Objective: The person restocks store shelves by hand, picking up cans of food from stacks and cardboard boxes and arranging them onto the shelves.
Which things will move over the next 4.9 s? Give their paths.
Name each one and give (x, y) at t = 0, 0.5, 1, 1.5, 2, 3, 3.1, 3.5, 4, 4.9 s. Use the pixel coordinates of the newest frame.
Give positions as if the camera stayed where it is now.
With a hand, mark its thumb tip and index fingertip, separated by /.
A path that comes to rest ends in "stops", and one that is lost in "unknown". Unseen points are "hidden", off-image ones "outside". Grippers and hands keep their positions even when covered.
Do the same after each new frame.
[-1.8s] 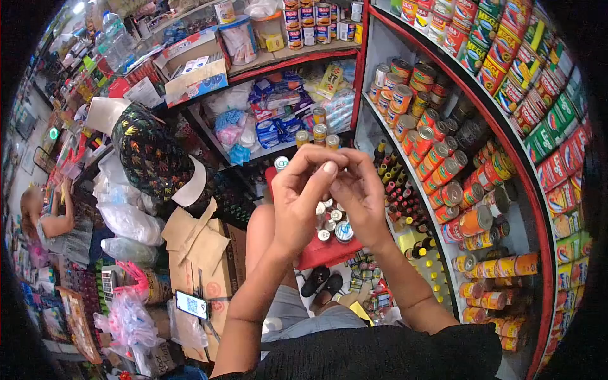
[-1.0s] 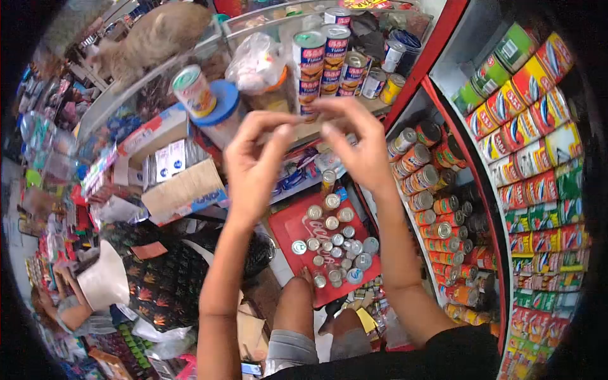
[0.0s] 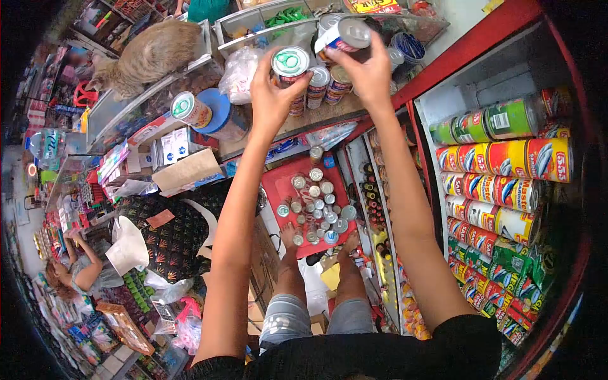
blue 555 tuna can with green-marked lid: (291, 68) (295, 99) (278, 156) (260, 174) (389, 368) outside outside outside outside hidden
blue 555 tuna caldereta can: (343, 37) (314, 65) (293, 132) (276, 148) (445, 333) hidden hidden hidden hidden hidden
blue 555 tuna caldereta can: (328, 22) (328, 22) (331, 36) (347, 25) (437, 334) hidden hidden hidden hidden hidden
left hand: (310, 76)/(284, 49) (319, 106)/(296, 71) (305, 155)/(283, 123) (291, 171)/(271, 136) (397, 339)/(417, 292) outside outside outside outside unknown
right hand: (329, 52)/(349, 32) (305, 87)/(328, 50) (328, 40)/(344, 34) (333, 30)/(359, 17) (413, 336)/(461, 312) unknown

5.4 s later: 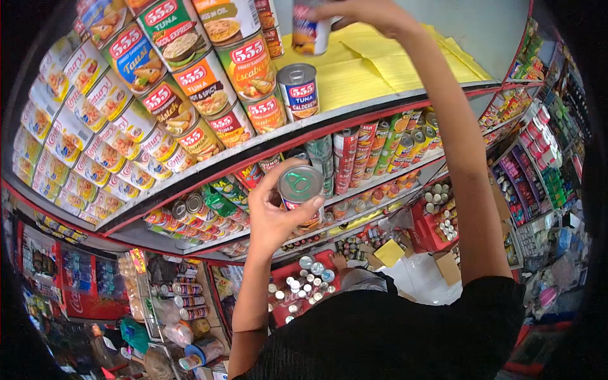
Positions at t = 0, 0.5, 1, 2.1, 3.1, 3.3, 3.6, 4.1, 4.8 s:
blue 555 tuna can with green-marked lid: (301, 192) (291, 174) (290, 170) (300, 24) (279, 48) (279, 47) hidden hidden hidden
blue 555 tuna caldereta can: (311, 27) (286, 57) (289, 61) (289, 59) (289, 59) (289, 59) hidden hidden hidden
left hand: (319, 199)/(302, 163) (309, 183)/(291, 148) (308, 178)/(289, 144) (301, 150)/(295, 132) (292, 146)/(293, 139) (290, 147)/(292, 140) (257, 186)/(257, 176) (207, 293)/(207, 288) (167, 303)/(161, 300)
right hand: (312, 14)/outside (304, 63)/(270, 47) (310, 71)/(263, 44) (304, 17)/(303, 5) (300, 67)/(272, 51) (304, 73)/(281, 60) (325, 18)/(309, 1) (198, 301)/(195, 299) (151, 266)/(148, 264)

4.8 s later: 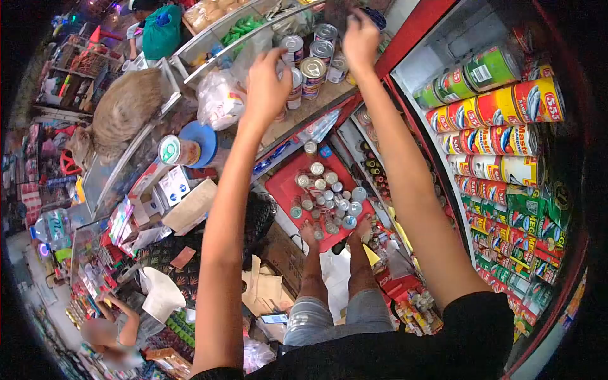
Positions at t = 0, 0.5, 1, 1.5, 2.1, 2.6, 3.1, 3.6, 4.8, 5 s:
blue 555 tuna caldereta can: (292, 49) (297, 44) (306, 24) (355, 129) (363, 156) (363, 130) (360, 114) (344, 141) (374, 152) (371, 150)
555 tuna can with silver lid: hidden hidden hidden (296, 60) (296, 48) (295, 16) (297, 69) (260, 133) hidden hidden
left hand: (287, 64)/(284, 49) (304, 51)/(294, 34) (322, 33)/(310, 7) (286, 49)/(290, 47) (285, 55)/(297, 41) (282, 20)/outside (289, 65)/(269, 53) (266, 143)/(254, 134) (365, 44)/(348, 22) (364, 39)/(344, 21)
right hand: (353, 17)/(350, 9) (351, 26)/(352, 10) (338, 66)/(353, 36) (340, 138)/(357, 112) (348, 166)/(361, 139) (351, 141)/(362, 114) (349, 126)/(361, 100) (332, 154)/(344, 127) (365, 164)/(376, 138) (363, 162)/(372, 136)

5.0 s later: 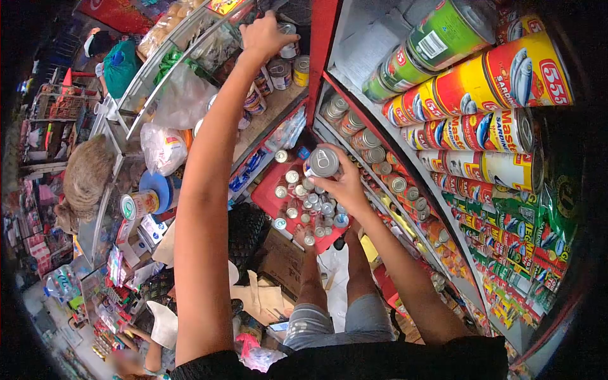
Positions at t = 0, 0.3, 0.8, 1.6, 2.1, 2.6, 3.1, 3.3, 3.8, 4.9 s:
blue 555 tuna caldereta can: (321, 163) (322, 144) (307, 174) (326, 208) (323, 209) (323, 205) (322, 196) (312, 187) (315, 194) (331, 204)
blue 555 tuna caldereta can: (288, 41) (280, 19) (311, 134) (326, 170) (321, 173) (322, 171) (322, 163) (311, 153) (320, 158) (342, 166)
left hand: (295, 36)/(270, 22) (295, 15)/outside (328, 114)/(300, 115) (286, 106)/(287, 91) (281, 82)/(282, 69) (260, 59)/(230, 38) (255, 60)/(223, 47) (256, 54)/(225, 49) (268, 62)/(257, 49) (304, 47)/(288, 38)
right hand: (312, 181)/(319, 148) (313, 158)/(325, 130) (307, 199)/(301, 156) (326, 231)/(318, 194) (322, 231)/(317, 192) (325, 228)/(318, 190) (324, 221)/(315, 182) (313, 209)/(307, 173) (311, 214)/(309, 180) (326, 226)/(326, 190)

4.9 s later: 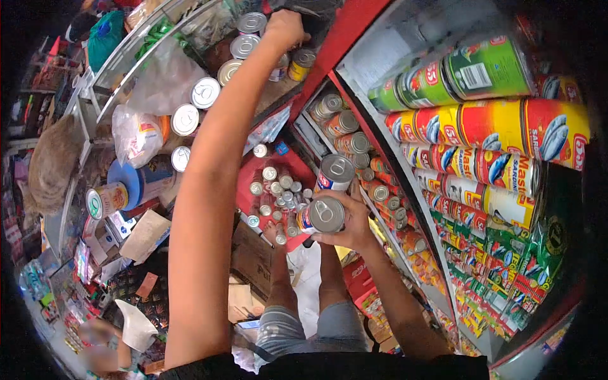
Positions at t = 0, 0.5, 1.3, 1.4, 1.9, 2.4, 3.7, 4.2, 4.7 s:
blue 555 tuna caldereta can: (321, 216) (315, 216) (322, 221) (323, 220) (356, 271) outside hidden hidden hidden
blue 555 tuna caldereta can: (334, 175) (328, 174) (335, 180) (336, 181) (365, 220) outside hidden hidden hidden
left hand: (308, 39)/(292, 26) (303, 34)/(286, 22) (292, 41)/(276, 25) (291, 43)/(277, 27) (365, 112)/(341, 99) outside/(479, 361) unknown
right hand: (314, 239)/(318, 201) (307, 238)/(311, 196) (314, 241)/(319, 201) (315, 241)/(321, 203) (346, 297)/(351, 241) outside/(442, 353) unknown

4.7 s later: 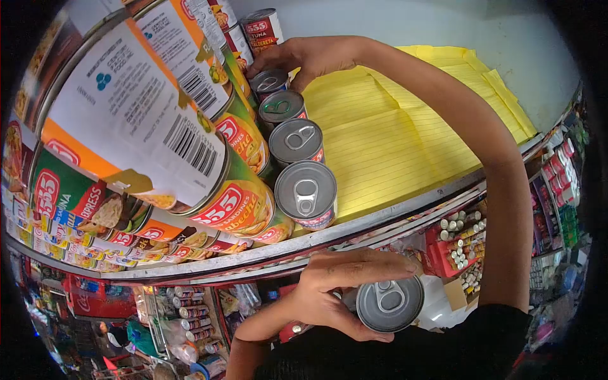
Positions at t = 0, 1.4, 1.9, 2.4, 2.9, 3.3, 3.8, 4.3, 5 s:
blue 555 tuna caldereta can: (389, 300) (375, 322) (373, 82) (297, 65) (298, 71) (298, 72) (288, 33) (257, 52) (262, 59)
left hand: (385, 338)/(404, 273) (403, 348)/(396, 288) (395, 300)/(379, 255) (377, 248)/(399, 236) (376, 248)/(396, 235) stops
right hand: (298, 100)/(250, 82) (432, 302)/(410, 263) (365, 127)/(360, 81) (301, 96)/(296, 78) (300, 102)/(296, 82) (302, 101)/(292, 76) (284, 38)/(283, 11) (261, 66)/(247, 32) (292, 82)/(276, 48)

